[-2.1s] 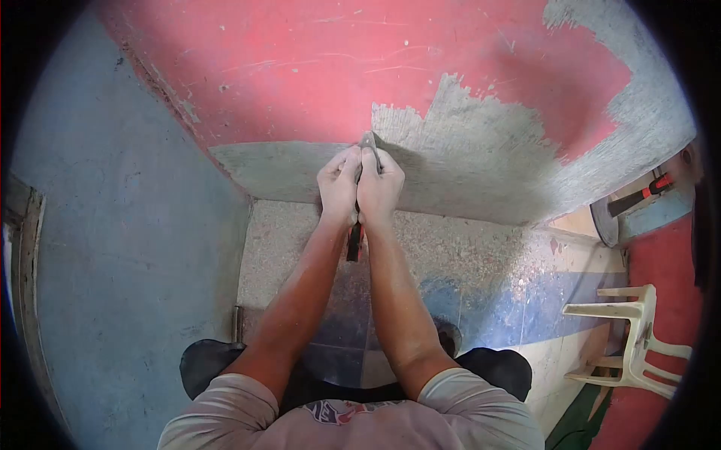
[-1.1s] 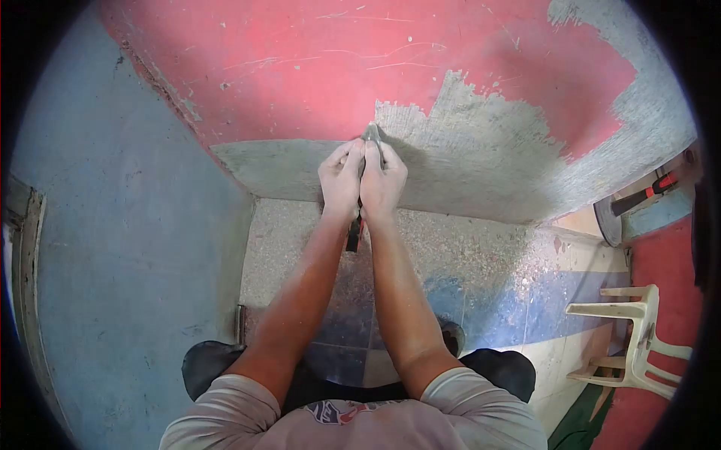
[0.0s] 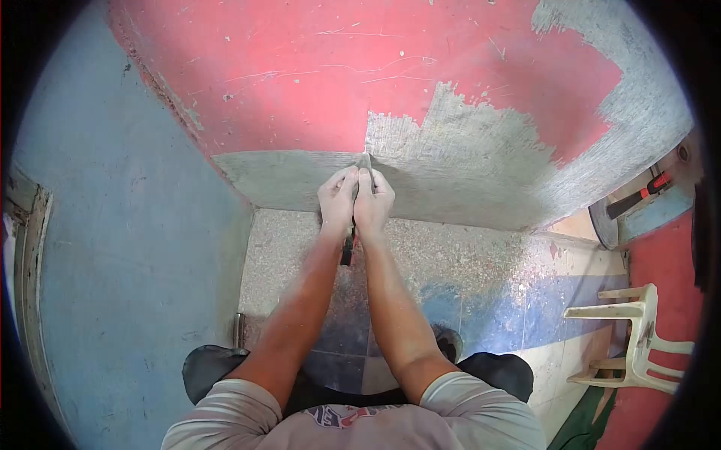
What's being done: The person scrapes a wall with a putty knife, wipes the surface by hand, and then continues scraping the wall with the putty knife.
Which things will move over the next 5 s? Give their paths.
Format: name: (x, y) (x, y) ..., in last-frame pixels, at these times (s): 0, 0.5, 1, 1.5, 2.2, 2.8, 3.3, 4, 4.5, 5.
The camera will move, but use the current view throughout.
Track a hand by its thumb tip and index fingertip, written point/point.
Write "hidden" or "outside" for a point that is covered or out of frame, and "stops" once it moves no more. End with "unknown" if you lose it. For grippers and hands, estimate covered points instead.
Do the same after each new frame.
putty knife with red and black handle: (354, 206) (355, 207) (360, 212) (364, 208) (355, 195) (351, 206) (350, 206) (347, 213) (345, 202) (350, 186)
left hand: (353, 170)/(358, 168) (353, 170)/(358, 166) (357, 173)/(361, 172) (362, 170)/(366, 166) (353, 160)/(359, 156) (351, 171)/(356, 168) (349, 170)/(353, 166) (347, 177)/(351, 173) (344, 165)/(351, 162) (347, 149)/(352, 146)
right hand: (367, 166)/(359, 171) (365, 168)/(359, 169) (370, 171)/(363, 171) (373, 168)/(366, 172) (366, 157)/(359, 160) (364, 166)/(357, 169) (362, 167)/(357, 172) (359, 174)/(353, 178) (356, 164)/(350, 168) (361, 146)/(356, 150)

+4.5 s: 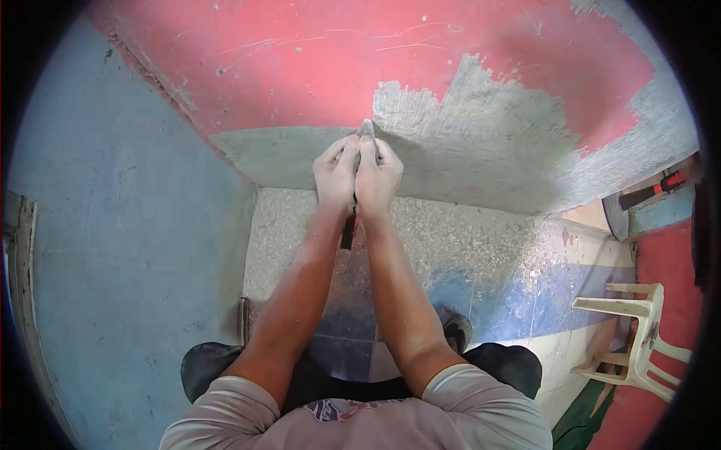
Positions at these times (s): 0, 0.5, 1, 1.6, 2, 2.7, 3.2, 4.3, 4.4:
putty knife with red and black handle: (355, 183) (361, 166) (356, 171) (354, 190) (353, 173) (360, 169) (358, 162) (370, 180) (362, 196)
left hand: (354, 142)/(361, 139) (357, 125)/(363, 121) (357, 130)/(360, 125) (355, 150)/(359, 147) (353, 127)/(359, 125) (358, 117)/(364, 115) (356, 115)/(363, 111) (363, 133)/(373, 131) (357, 154)/(368, 154)
right hand: (368, 141)/(360, 146) (374, 121)/(368, 126) (371, 124)/(367, 131) (368, 147)/(361, 151) (372, 127)/(364, 133) (376, 114)/(367, 121) (374, 112)/(363, 119) (377, 127)/(375, 141) (367, 148)/(367, 162)

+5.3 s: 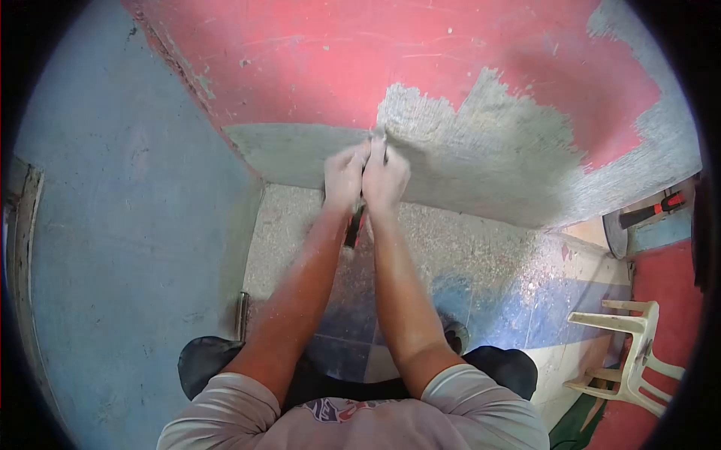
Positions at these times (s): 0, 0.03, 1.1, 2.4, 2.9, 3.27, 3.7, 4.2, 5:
putty knife with red and black handle: (362, 188) (360, 196) (358, 196) (355, 193) (356, 190) (356, 191) (354, 186) (356, 186) (354, 158)
left hand: (365, 148)/(371, 150) (364, 153)/(371, 155) (362, 150)/(368, 154) (358, 154)/(363, 158) (358, 146)/(365, 151) (359, 147)/(366, 149) (356, 140)/(363, 143) (358, 142)/(365, 145) (356, 116)/(359, 110)
right hand: (379, 138)/(373, 155) (378, 143)/(372, 160) (375, 144)/(368, 161) (370, 145)/(365, 161) (371, 139)/(366, 158) (374, 139)/(367, 155) (372, 133)/(365, 150) (373, 135)/(363, 151) (373, 108)/(363, 127)

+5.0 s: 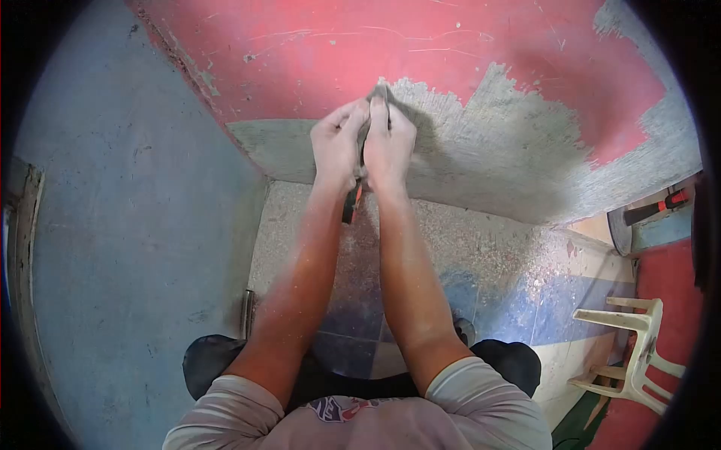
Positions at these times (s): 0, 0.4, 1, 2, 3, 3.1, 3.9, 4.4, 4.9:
putty knife with red and black handle: (362, 153) (362, 153) (352, 189) (354, 184) (346, 168) (348, 148) (343, 170) (351, 149) (349, 146)
left hand: (362, 111)/(366, 105) (361, 115)/(364, 111) (353, 150)/(355, 146) (355, 145)/(359, 140) (348, 127)/(353, 124) (348, 102)/(358, 101) (344, 125)/(351, 126) (351, 108)/(359, 110) (347, 99)/(356, 98)
right hand: (380, 103)/(370, 122) (378, 106)/(371, 123) (365, 142)/(361, 155) (369, 138)/(362, 154) (365, 116)/(360, 135) (367, 98)/(361, 118) (360, 115)/(355, 130) (366, 96)/(360, 116) (364, 85)/(356, 104)

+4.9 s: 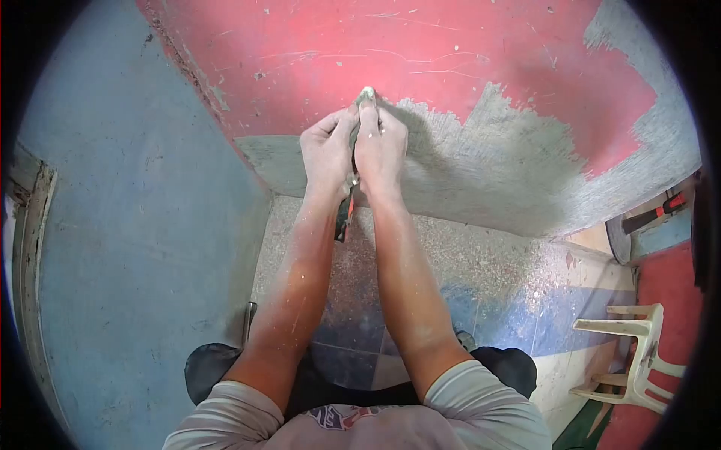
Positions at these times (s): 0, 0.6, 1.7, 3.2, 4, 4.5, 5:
putty knife with red and black handle: (354, 163) (352, 190) (354, 185) (362, 181) (353, 198) (347, 195) (347, 186)
left hand: (352, 118)/(360, 117) (353, 147)/(359, 145) (354, 142)/(356, 137) (363, 138)/(371, 138) (353, 163)/(360, 157) (345, 168)/(350, 168) (345, 153)/(350, 151)
right hand: (369, 105)/(361, 124) (367, 137)/(363, 153) (369, 130)/(362, 146) (375, 128)/(368, 146) (361, 166)/(354, 159) (360, 161)/(350, 161) (362, 146)/(350, 147)

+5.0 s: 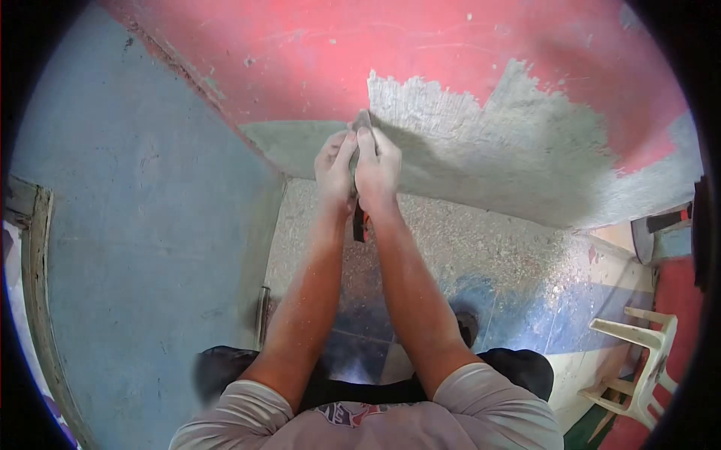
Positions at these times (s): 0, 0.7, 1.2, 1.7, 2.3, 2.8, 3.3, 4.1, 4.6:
putty knife with red and black handle: (354, 174) (354, 167) (355, 174) (353, 180) (348, 181) (346, 164) (342, 142) (349, 162) (351, 145)
left hand: (351, 138)/(357, 135) (349, 119)/(352, 113) (351, 132)/(356, 127) (350, 136)/(353, 131) (349, 133)/(350, 128) (345, 110)/(350, 108) (332, 81)/(343, 80) (346, 113)/(349, 109) (346, 99)/(351, 96)
right hand: (368, 131)/(356, 132) (365, 114)/(353, 122) (367, 130)/(356, 139) (364, 134)/(353, 143) (361, 132)/(352, 143) (361, 107)/(347, 119) (355, 76)/(339, 94) (361, 108)/(352, 124) (364, 94)/(352, 113)

